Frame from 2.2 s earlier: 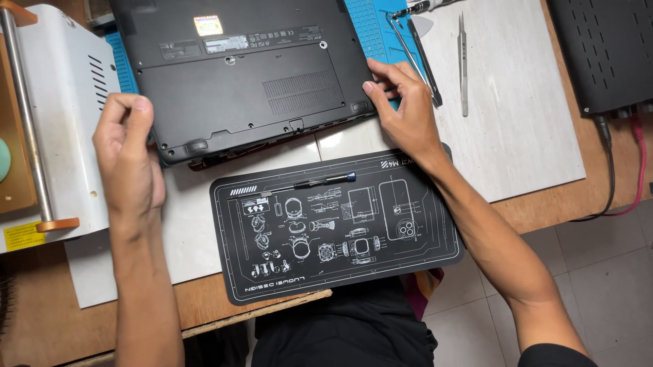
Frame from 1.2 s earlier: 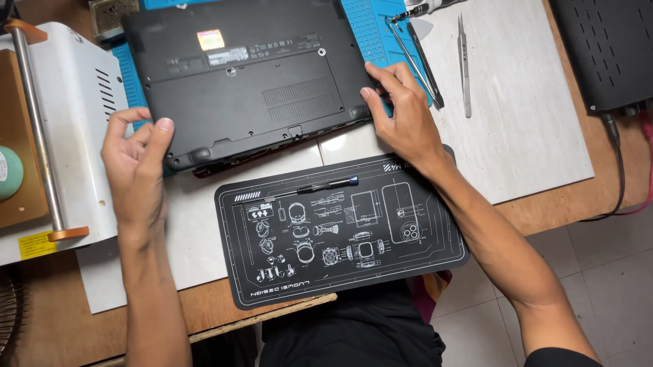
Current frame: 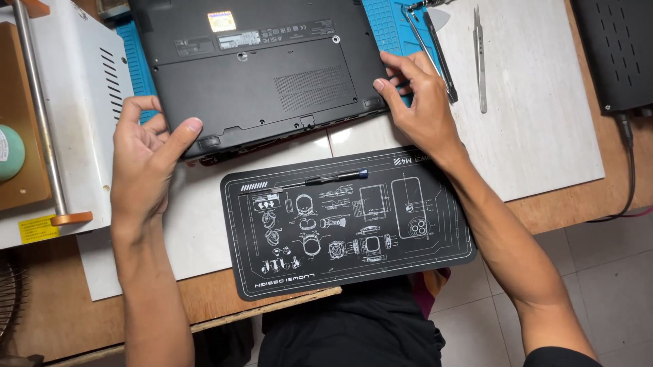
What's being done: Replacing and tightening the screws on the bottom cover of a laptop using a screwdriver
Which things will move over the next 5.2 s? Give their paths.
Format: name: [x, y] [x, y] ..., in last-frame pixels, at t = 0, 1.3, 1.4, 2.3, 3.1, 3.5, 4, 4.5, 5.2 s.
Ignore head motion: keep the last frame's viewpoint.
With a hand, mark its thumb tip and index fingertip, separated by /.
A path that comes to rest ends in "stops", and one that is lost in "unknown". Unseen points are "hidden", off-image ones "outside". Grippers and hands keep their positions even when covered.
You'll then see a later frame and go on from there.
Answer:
black laptop with red trim: [259, 63] [268, 76] [267, 76] [270, 70] [239, 62] [235, 48] [236, 39] stops
left hand: [194, 122]/[166, 111] [184, 111]/[182, 136] [186, 111]/[178, 138] [210, 129]/[176, 100] [306, 124]/[269, 68] [305, 70]/[291, 51] [304, 69]/[289, 38] [316, 72]/[308, 40] [224, 79]/[212, 56]
right hand: [378, 83]/[380, 54] [378, 83]/[377, 52] [378, 83]/[377, 53] [339, 137]/[367, 79] [357, 85]/[370, 59] [347, 72]/[364, 39] [375, 53]/[388, 26] [370, 56]/[377, 27] [358, 59]/[376, 30]

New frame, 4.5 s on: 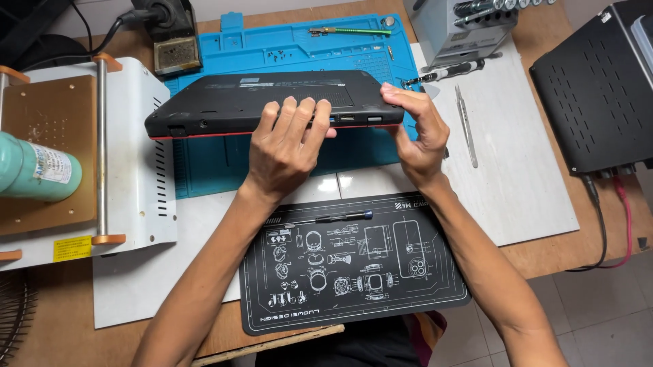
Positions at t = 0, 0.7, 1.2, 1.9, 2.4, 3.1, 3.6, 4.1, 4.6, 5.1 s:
black laptop with red trim: [276, 101] [273, 99] [283, 108] [289, 111] [301, 114] [298, 101] [306, 101] [296, 109] [287, 118] [289, 88]
left hand: [336, 127]/[331, 103] [260, 128]/[253, 110] [269, 154]/[259, 135] [216, 145]/[211, 129] [216, 151]/[224, 144] [208, 144]/[199, 116] [203, 143]/[195, 129] [180, 121]/[170, 111] [158, 104]/[154, 99] [197, 120]/[193, 101]
right hand: [379, 117]/[386, 97] [370, 119]/[385, 99] [357, 139]/[366, 114] [365, 137]/[374, 109] [416, 75]/[372, 99] [390, 112]/[382, 87] [385, 120]/[389, 89] [404, 90]/[407, 55] [403, 67]/[406, 52] [373, 107]/[373, 78]

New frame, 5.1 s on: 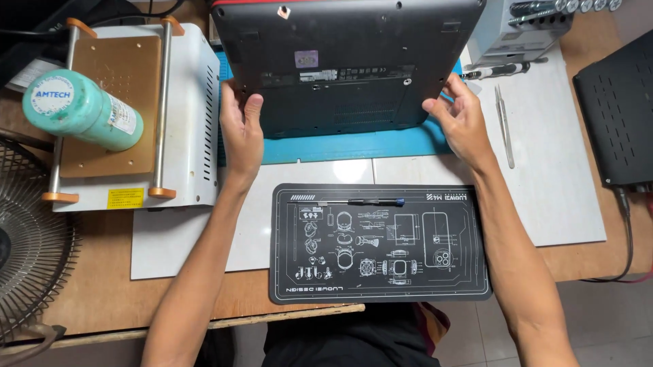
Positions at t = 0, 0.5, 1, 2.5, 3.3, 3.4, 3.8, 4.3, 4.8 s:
black laptop with red trim: [345, 69] [338, 94] [337, 110] stops
black precision screwdriver with blue cap: [363, 202] [363, 202] [363, 202] [376, 155] [408, 137] [407, 136] [409, 137] [478, 128] [472, 132]
left hand: [255, 90]/[253, 72] [260, 104]/[260, 91] [266, 114]/[255, 106] [322, 147]/[324, 149] [309, 135]/[313, 134] [312, 137]/[317, 136] [316, 140]/[321, 140] [359, 182]/[355, 147] [360, 182]/[359, 157]
right hand: [422, 97]/[426, 68] [422, 102]/[422, 101] [412, 116]/[421, 107] [376, 157]/[377, 152] [435, 137]/[447, 130] [434, 135]/[447, 130] [434, 134]/[448, 129] [490, 118]/[533, 113] [482, 128]/[515, 120]

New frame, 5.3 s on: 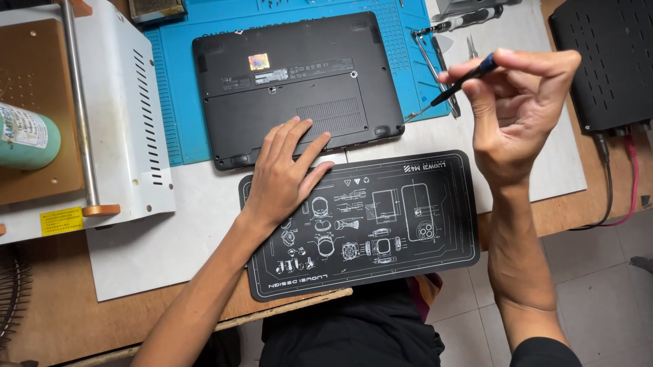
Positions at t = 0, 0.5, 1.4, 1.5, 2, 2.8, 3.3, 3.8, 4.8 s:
black precision screwdriver with blue cap: [447, 94] [445, 102] [392, 127] [385, 132] [405, 131] [410, 150] [393, 155] [434, 29] [409, 9]
left hand: [332, 162]/[327, 136] [331, 160]/[325, 136] [332, 160]/[326, 143] [329, 158]/[326, 151] [311, 152]/[320, 153] [321, 154]/[323, 155] [323, 154]/[322, 154] [333, 156]/[318, 124] [305, 127]/[296, 129]
right hand: [471, 74]/[506, 65] [460, 81]/[506, 77] [410, 119]/[457, 106] [406, 127]/[449, 115] [426, 127]/[480, 131] [432, 147]/[493, 150] [405, 160]/[468, 155] [453, 16]/outside outside

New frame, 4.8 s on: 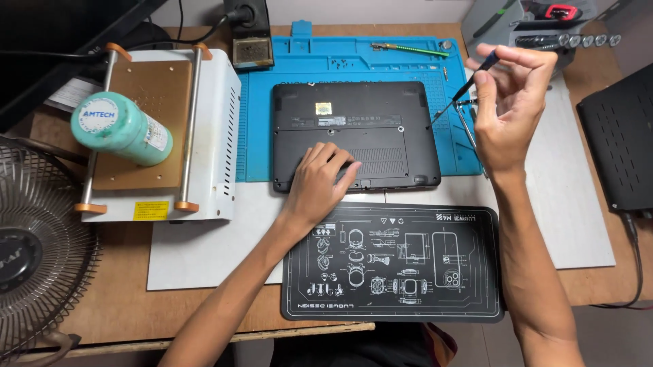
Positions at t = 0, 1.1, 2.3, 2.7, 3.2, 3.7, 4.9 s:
black precision screwdriver with blue cap: [463, 89] [405, 34] [407, 42] [418, 36] [453, 43] hidden [442, 43]
left hand: [357, 166]/[349, 166] [336, 87]/[330, 100] [341, 81]/[342, 88] [342, 72]/[336, 56] [334, 66]/[329, 58] [326, 63]/[325, 56] [297, 60]/[305, 54]
right hand: [483, 71]/[502, 56] [417, 27]/[425, 20] [423, 25]/[436, 25] [448, 16]/outside [482, 21]/[495, 9] unknown

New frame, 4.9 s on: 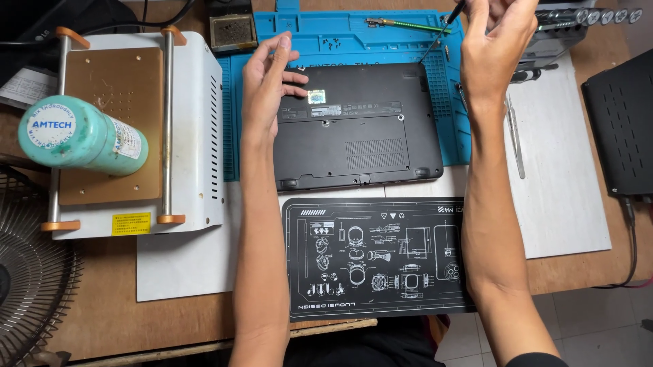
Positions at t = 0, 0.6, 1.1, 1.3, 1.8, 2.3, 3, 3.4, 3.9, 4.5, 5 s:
black precision screwdriver with blue cap: [449, 21] [447, 26] [440, 29] [414, 32] [369, 37] [383, 48] [396, 34] [379, 41] [364, 50] [342, 78] [335, 86]
left hand: [283, 43]/[292, 33] [283, 43]/[291, 33] [282, 44]/[292, 34] [280, 42]/[291, 34] [281, 44]/[289, 34] [343, 76]/[342, 58] [320, 54]/[313, 63] [315, 96]/[311, 104] [301, 105]/[300, 111] [294, 104]/[291, 80] [304, 106]/[308, 89]
right hand: outside outside outside outside/[454, 5] [395, 36]/[399, 30] [407, 25]/[414, 41] [429, 6]/[434, 19] [416, 7]/[420, 1] [398, 19]/[403, 11] [355, 62]/[372, 40] [334, 70]/[353, 46]

